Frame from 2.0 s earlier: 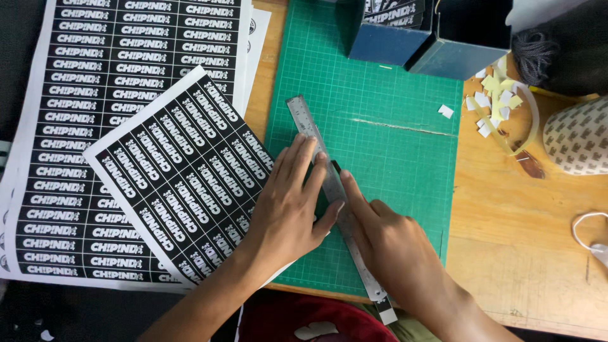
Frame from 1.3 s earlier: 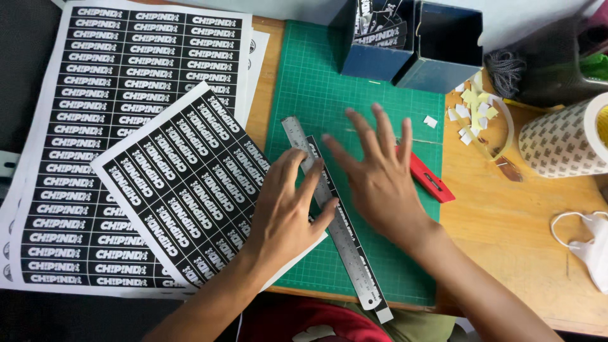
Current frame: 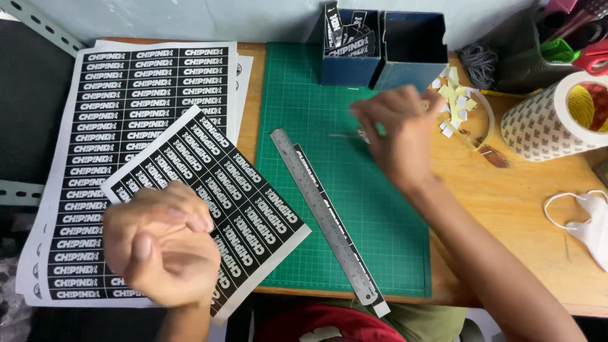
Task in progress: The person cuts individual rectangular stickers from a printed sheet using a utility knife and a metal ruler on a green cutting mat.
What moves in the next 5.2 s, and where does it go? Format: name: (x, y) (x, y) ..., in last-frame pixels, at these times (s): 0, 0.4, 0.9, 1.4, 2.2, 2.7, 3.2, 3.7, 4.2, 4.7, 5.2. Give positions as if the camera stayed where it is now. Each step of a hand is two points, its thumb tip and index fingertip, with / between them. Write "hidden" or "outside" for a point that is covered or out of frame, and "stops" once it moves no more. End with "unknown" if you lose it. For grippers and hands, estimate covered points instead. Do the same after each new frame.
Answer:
metal ruler: (325, 218) (325, 218) (331, 204) (389, 186) (422, 184) (387, 217) (335, 213) (338, 207) stops
partly cut black sticker sheet: (209, 204) (181, 200) (187, 202) (181, 207) stops
black sticker strip: (339, 228) (339, 228) (339, 228) (348, 225) (302, 181) (253, 189) (259, 206) stops
left hand: (150, 237)/(171, 226) (263, 202)/(259, 201) (279, 209)/(278, 184) (355, 240)/(374, 224) (312, 181)/(287, 132) (280, 179)/(255, 195) (295, 196)/(291, 176) (325, 212)/(325, 181) (327, 210)/(327, 181) stops
right hand: (354, 108)/(351, 110) (451, 107)/(460, 99) (340, 230)/(343, 191) (401, 203)/(396, 190) (433, 209)/(433, 201) (390, 225)/(383, 189) (348, 242)/(337, 206) (343, 243)/(341, 205) (346, 243)/(342, 205) stops

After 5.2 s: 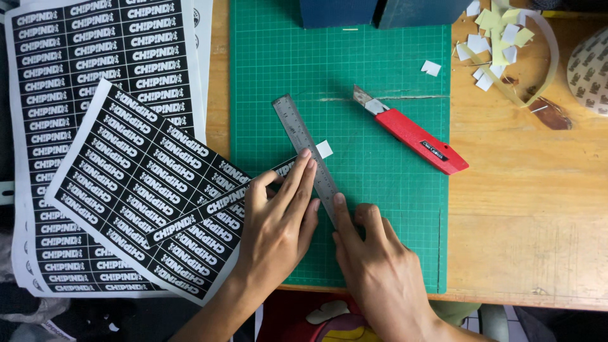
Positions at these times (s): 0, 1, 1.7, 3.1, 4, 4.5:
metal ruler: (329, 192) (335, 205) (333, 205) (330, 214) (340, 216) (339, 206)
red utility knife: (411, 133) (411, 133) (342, 171) (434, 173) stops
black sticker strip: (237, 194) (236, 197) (232, 198) (226, 203) (232, 202) (239, 196)
left hand: (316, 197)/(314, 162) (335, 192)/(316, 162) (331, 189)/(320, 161) (315, 187)/(308, 174) (322, 184)/(318, 169) (240, 205)/(230, 176)
right hand: (338, 236)/(338, 197) (393, 164)/(421, 120) (368, 210)/(345, 159) (321, 156)/(324, 141) (487, 62)/(481, 35) (338, 221)/(331, 164)

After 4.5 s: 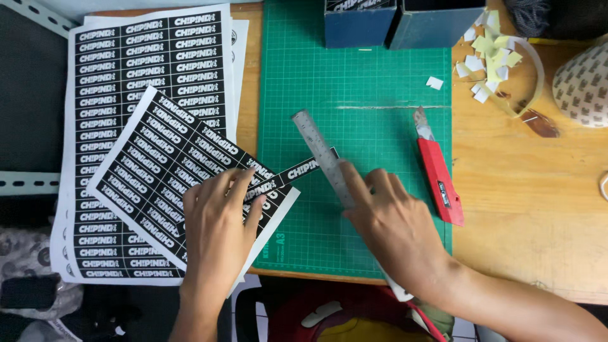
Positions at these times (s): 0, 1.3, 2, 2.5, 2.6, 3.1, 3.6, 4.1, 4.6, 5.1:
metal ruler: (350, 201) (392, 168) (338, 215) (340, 209) (340, 209) (338, 203) stops
red utility knife: (437, 169) (437, 169) (437, 169) (413, 137) (384, 126) (373, 137) stops
black sticker strip: (261, 189) (292, 177) (301, 176) (305, 174) stops
left hand: (261, 197)/(254, 171) (289, 188)/(291, 176) (335, 194)/(315, 161) (346, 205)/(321, 164) (346, 205)/(323, 168) (347, 205)/(325, 166) stops
right hand: (348, 216)/(344, 162) (403, 167)/(389, 133) (362, 202)/(365, 175) (410, 153)/(406, 127) (384, 140)/(383, 109) (354, 148)/(376, 113) stops

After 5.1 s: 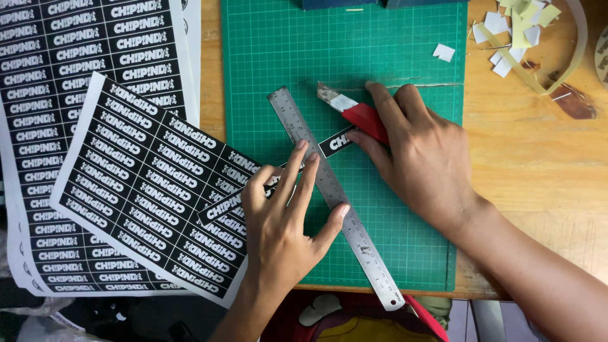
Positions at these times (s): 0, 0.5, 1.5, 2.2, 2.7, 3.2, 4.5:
red utility knife: (367, 121) (368, 121) (385, 129) (376, 128) (377, 129) (377, 130) (396, 132)
left hand: (347, 204)/(316, 156) (346, 202)/(318, 157) (346, 207)/(319, 162) (347, 202)/(320, 160) (348, 203)/(321, 161) (347, 204)/(320, 159) (345, 204)/(322, 167)
right hand: (348, 132)/(371, 89) (349, 131)/(370, 88) (368, 131)/(382, 95) (356, 132)/(377, 97) (358, 131)/(377, 98) (358, 132)/(377, 97) (384, 156)/(391, 107)

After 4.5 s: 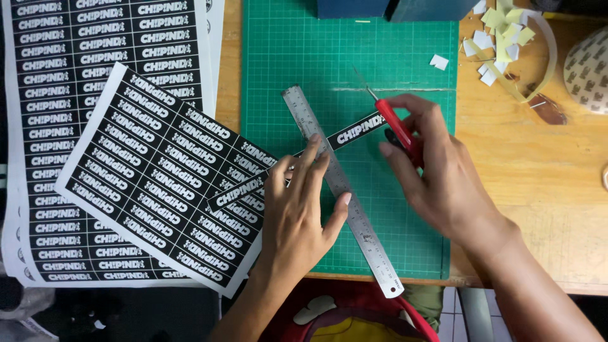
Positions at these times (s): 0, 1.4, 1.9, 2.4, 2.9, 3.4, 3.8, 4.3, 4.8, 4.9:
metal ruler: (343, 191) (335, 188) (340, 209) (345, 212) (345, 213) (345, 217) (344, 215) (344, 215) (369, 196) (382, 203)
red utility knife: (397, 127) (351, 183) (393, 222) (392, 197) (392, 197) (392, 197) (396, 191) (357, 218) (377, 187) (386, 185)
black sticker strip: (298, 160) (261, 180) (259, 184) (261, 185) (261, 186) (260, 187) (261, 186) (267, 184) (279, 179) (285, 175)
single black sticker: hidden (361, 135) (361, 135) (364, 135) (370, 93) hidden hidden hidden hidden hidden
left hand: (348, 193)/(328, 159) (343, 194)/(324, 153) (325, 188)/(321, 179) (326, 188)/(321, 179) (326, 188)/(322, 179) (323, 190)/(321, 180) (302, 195)/(301, 171) (272, 216)/(263, 190) (269, 217)/(264, 195) (277, 215)/(272, 193)
right hand: (385, 149)/(392, 106) (384, 234)/(356, 179) (389, 249)/(378, 206) (399, 126)/(408, 99) (403, 99)/(406, 97) outside (383, 201)/(410, 212) (346, 222)/(366, 207) (384, 203)/(403, 192) (393, 203)/(422, 213)

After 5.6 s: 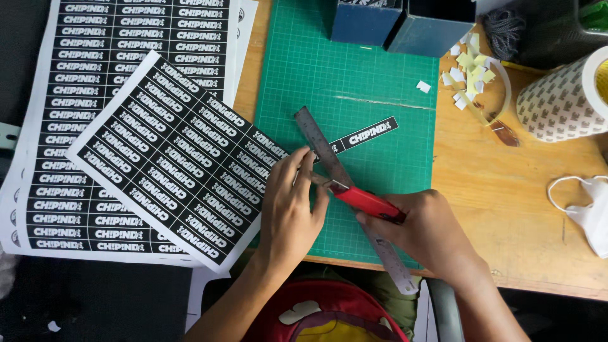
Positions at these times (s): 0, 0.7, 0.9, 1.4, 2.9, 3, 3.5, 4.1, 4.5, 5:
metal ruler: (355, 199) (371, 186) (377, 178) (379, 170) (377, 172) (378, 172) (379, 172) (365, 182) (357, 187) (355, 189)
red utility knife: (363, 200) (378, 119) (377, 118) (380, 122) (379, 121) (380, 121) (379, 121) (416, 103) (374, 154) (360, 163)
black sticker strip: (331, 149) (343, 143) (345, 142) (346, 141) (346, 141) (346, 141) (347, 141) (343, 142) stops
left hand: (319, 184)/(316, 156) (363, 191)/(340, 142) (363, 187)/(339, 142) (366, 189)/(340, 139) (368, 191)/(344, 144) (368, 190)/(345, 144) (368, 191)/(346, 144) (367, 192)/(341, 148) (364, 193)/(340, 154) (364, 190)/(338, 154)
right hand: (374, 224)/(384, 228) (371, 135)/(387, 120) (369, 133)/(384, 118) (369, 132)/(383, 116) (370, 132)/(384, 117) (370, 131)/(383, 116) (369, 133)/(382, 116) (414, 120)/(420, 91) (382, 172)/(374, 153) (373, 191)/(362, 150)

